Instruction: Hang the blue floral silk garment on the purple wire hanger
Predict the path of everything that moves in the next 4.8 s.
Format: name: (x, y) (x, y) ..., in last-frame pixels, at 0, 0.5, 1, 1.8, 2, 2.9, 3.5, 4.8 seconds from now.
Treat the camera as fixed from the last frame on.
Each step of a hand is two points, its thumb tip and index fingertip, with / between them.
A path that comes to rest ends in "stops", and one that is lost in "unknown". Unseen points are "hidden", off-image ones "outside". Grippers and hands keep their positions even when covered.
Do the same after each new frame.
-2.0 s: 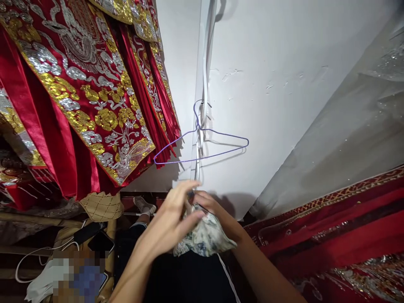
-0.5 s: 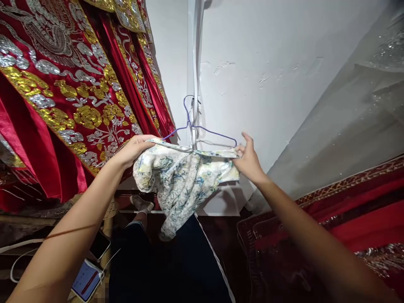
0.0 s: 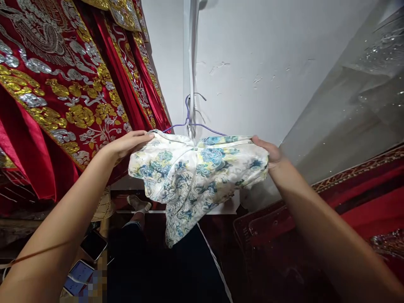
blue floral silk garment: (193, 178) (184, 179) (182, 190) (174, 173) (173, 172) (172, 183) (178, 176) (178, 169)
purple wire hanger: (191, 130) (183, 130) (146, 143) (198, 123) (189, 125) (186, 139) stops
left hand: (154, 137)/(153, 141) (147, 131)/(145, 139) (153, 127)/(151, 142) (140, 155)/(159, 157) (154, 182)/(158, 173) (164, 211)/(146, 201) (189, 223)/(189, 229) (112, 153)/(117, 153)
right hand: (245, 136)/(233, 151) (241, 158)/(219, 158) (234, 152)/(199, 178) (223, 158)/(230, 134) (216, 158)/(219, 134) (194, 211)/(196, 225) (198, 183)/(196, 194) (190, 188)/(189, 198)

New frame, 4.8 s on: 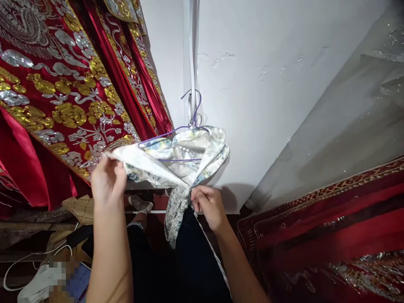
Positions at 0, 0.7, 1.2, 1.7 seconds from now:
blue floral silk garment: (180, 171) (197, 228) (193, 214) (190, 239)
left hand: (110, 154)/(115, 155) (190, 207)/(194, 214) (227, 243)/(234, 245) unknown
right hand: (194, 191)/(193, 202) (201, 212)/(200, 225) (220, 204)/(216, 212) (191, 229)/(190, 224)

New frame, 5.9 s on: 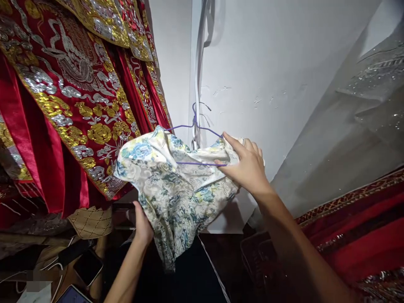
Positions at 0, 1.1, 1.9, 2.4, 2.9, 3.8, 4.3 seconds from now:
blue floral silk garment: (179, 189) (179, 199) (177, 195) (177, 190) (178, 189) (174, 192) (180, 201)
purple wire hanger: (194, 137) (186, 153) stops
right hand: (220, 160)/(223, 135) (197, 220)/(199, 226) (194, 233)/(195, 249) (184, 196)/(186, 211) (186, 208)/(185, 222) (192, 156)/(190, 162) (187, 161)/(183, 168)

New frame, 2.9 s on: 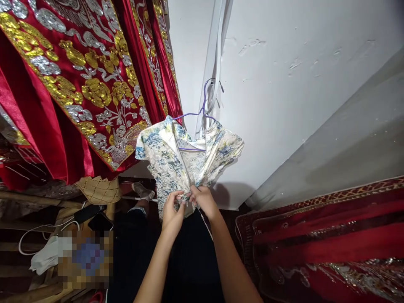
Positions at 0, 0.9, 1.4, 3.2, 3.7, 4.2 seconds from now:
blue floral silk garment: (184, 167) (181, 168) (190, 177) (187, 225) (185, 194) (197, 184)
purple wire hanger: (198, 125) (198, 125) (198, 125) (198, 125) (198, 125) (214, 127)
left hand: (186, 201)/(184, 194) (189, 203)/(189, 208) (197, 135)/(201, 131) (174, 180)/(183, 197) (161, 209)/(148, 206) (161, 156)/(161, 161)
right hand: (191, 186)/(189, 198) (207, 130)/(203, 138) (200, 135)/(195, 142) (198, 237)/(186, 216) (218, 153)/(211, 140) (231, 155)/(228, 160)

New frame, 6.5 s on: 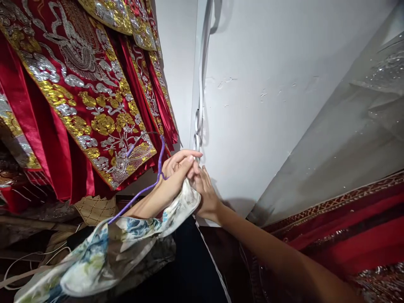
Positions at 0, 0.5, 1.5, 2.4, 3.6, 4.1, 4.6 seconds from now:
blue floral silk garment: (123, 248) (180, 176) (178, 191) (172, 190) (191, 194) (184, 185) (193, 189)
purple wire hanger: (155, 183) (206, 128) (198, 148) stops
left hand: (194, 157)/(200, 155) (153, 182)/(163, 179) (186, 229)/(178, 214) (168, 220)/(158, 210) (192, 161)/(195, 147) (172, 131)/(175, 132) (152, 176)/(154, 169)
right hand: (184, 197)/(190, 167) (227, 164)/(235, 147) (198, 220)/(205, 226) (202, 221)/(201, 224) (207, 155)/(205, 157) (189, 185)/(184, 185) (197, 209)/(194, 210)

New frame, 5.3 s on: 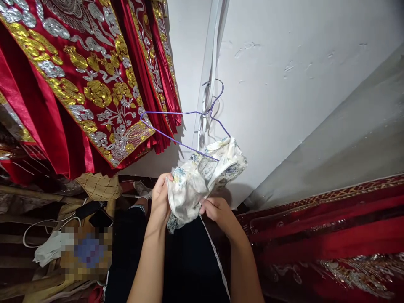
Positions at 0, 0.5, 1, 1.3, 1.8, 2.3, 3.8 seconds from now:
blue floral silk garment: (197, 183) (186, 199) (202, 213) (199, 208) (196, 195) (190, 187) (202, 182)
purple wire hanger: (197, 126) (197, 126) (197, 126) (197, 126) (197, 126) (197, 126) (219, 128)
left hand: (171, 181)/(172, 183) (213, 197)/(221, 197) (194, 182)/(204, 169) (186, 198)/(181, 211) (190, 208)/(189, 198) (159, 174)/(155, 174) (155, 156)/(153, 155)
right hand: (199, 200)/(202, 215) (216, 188)/(209, 186) (200, 187)/(193, 188) (197, 197)/(202, 196) (216, 177)/(215, 183) (214, 155)/(209, 153) (233, 157)/(234, 162)

